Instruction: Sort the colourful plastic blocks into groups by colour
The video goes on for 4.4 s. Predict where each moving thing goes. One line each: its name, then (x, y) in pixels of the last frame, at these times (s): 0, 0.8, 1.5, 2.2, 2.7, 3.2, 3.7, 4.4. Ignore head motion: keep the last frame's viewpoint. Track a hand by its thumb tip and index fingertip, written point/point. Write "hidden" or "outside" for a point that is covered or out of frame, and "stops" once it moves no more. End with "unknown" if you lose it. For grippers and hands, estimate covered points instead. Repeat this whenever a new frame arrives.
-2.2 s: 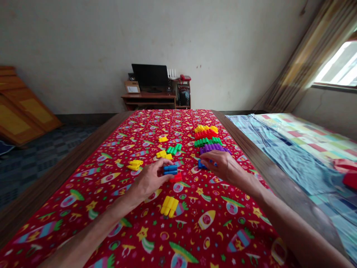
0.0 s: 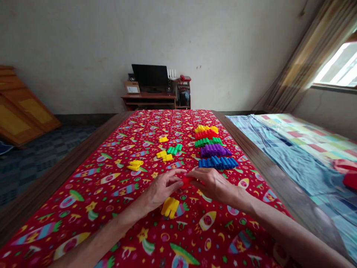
red plastic block: (186, 181) (184, 188) (204, 140) hidden hidden hidden hidden hidden
yellow three-tube block: (170, 207) (170, 207) (170, 207) (170, 207) (171, 208) (153, 167) (149, 166) (154, 169)
yellow two-tube block: (167, 158) (167, 158) (167, 158) (167, 158) (167, 158) hidden hidden (175, 148)
left hand: (187, 183)/(186, 175) (183, 179)/(181, 171) (179, 174)/(181, 174) (179, 177)/(181, 179) (174, 224)/(188, 200) (159, 163)/(160, 166) (157, 159)/(157, 162) (160, 161)/(160, 166)
right hand: (190, 184)/(185, 183) (187, 196)/(176, 191) (204, 145)/(195, 135) unknown

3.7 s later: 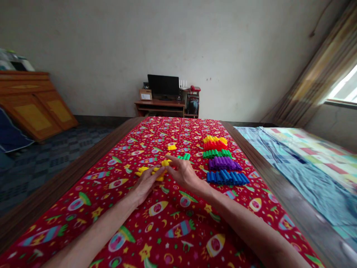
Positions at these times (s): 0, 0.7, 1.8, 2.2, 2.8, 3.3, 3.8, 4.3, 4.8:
yellow three-tube block: (158, 174) (162, 178) (160, 171) (183, 153) (213, 128) (210, 137) hidden hidden hidden
yellow two-tube block: (172, 147) (172, 147) (172, 147) (172, 147) (172, 147) (172, 147) (172, 147) (169, 149) (219, 127)
left hand: (166, 169)/(165, 171) (169, 171)/(168, 175) (163, 171)/(165, 163) (164, 178)/(167, 187) (168, 177)/(174, 176) stops
right hand: (167, 169)/(163, 160) (188, 157)/(176, 155) (210, 133)/(204, 130) (165, 182)/(152, 181) (212, 133)/(207, 126) (216, 138)/(208, 134) unknown

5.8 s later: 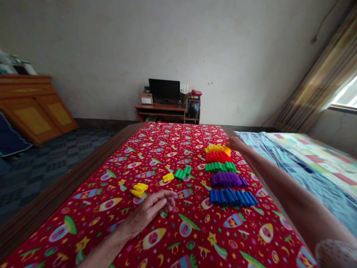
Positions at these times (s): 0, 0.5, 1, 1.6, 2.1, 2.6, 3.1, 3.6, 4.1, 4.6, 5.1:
yellow two-tube block: (168, 177) (168, 177) (165, 180) (162, 192) (171, 191) (203, 161) (220, 146) hidden hidden hidden hidden
yellow three-tube block: (139, 190) (139, 190) (146, 185) (156, 201) (160, 206) (161, 191) (163, 191) (166, 206) (195, 155) (215, 145) hidden
left hand: (168, 198)/(175, 197) (161, 191)/(168, 190) (143, 189)/(150, 179) (162, 187)/(163, 187) (166, 193)/(168, 195) (164, 194)/(166, 184) (164, 195)/(165, 185) (168, 210)/(172, 187) (169, 199)/(174, 194) stops
right hand: (226, 145)/(225, 144) (208, 141)/(207, 144) (171, 184)/(164, 183) (161, 187)/(165, 192) (177, 195)/(165, 192) unknown

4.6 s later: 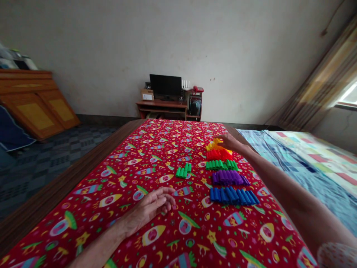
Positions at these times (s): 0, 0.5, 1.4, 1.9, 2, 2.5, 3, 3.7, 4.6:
green plastic block: (187, 169) (187, 169) (175, 194) (173, 203) (174, 203) (178, 201) (178, 201) (171, 208) (225, 162)
green plastic block: (181, 173) (181, 173) (168, 194) (166, 197) (167, 198) (167, 200) (162, 203) (159, 201) (164, 200)
left hand: (169, 198)/(174, 194) (169, 199)/(174, 195) (163, 188)/(168, 183) (173, 200)/(172, 184) (175, 201)/(174, 188) (177, 206)/(173, 197) (176, 205)/(173, 197) (174, 201)/(170, 201) (170, 201)/(171, 184)
right hand: (219, 143)/(213, 140) (216, 140)/(211, 137) (168, 202)/(165, 190) (170, 208)/(167, 193) (173, 210)/(169, 192) (180, 198)/(178, 200) (180, 203)/(171, 185) (180, 203)/(166, 196) (228, 163)/(220, 154)

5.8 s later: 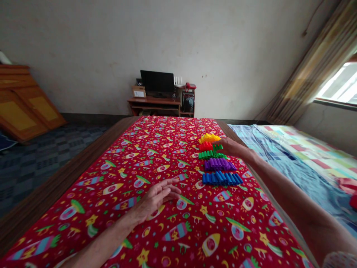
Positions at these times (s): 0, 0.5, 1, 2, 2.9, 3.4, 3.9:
left hand: (173, 190)/(178, 183) (173, 190)/(178, 184) (173, 189)/(177, 187) (171, 190)/(179, 191) stops
right hand: (218, 152)/(212, 149) (217, 150)/(211, 146) (181, 245)/(191, 240) (163, 261)/(171, 250) (167, 265)/(173, 253) (248, 127)/(231, 126) (232, 132)/(220, 133)

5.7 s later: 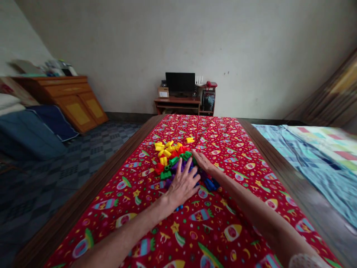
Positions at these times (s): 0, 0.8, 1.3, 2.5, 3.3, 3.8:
bunch of colourful plastic blocks: (177, 160) (167, 161) (163, 163) (166, 166) stops
left hand: (201, 187)/(199, 179) (169, 182)/(175, 173) (160, 176)/(153, 156) (163, 159)/(163, 143) (178, 166)/(175, 155) (163, 165)/(164, 155)
right hand: (193, 153)/(186, 155) (177, 190)/(169, 173) (178, 142)/(179, 139) (213, 151)/(210, 150) (189, 156)/(183, 153) (186, 151)/(183, 156)

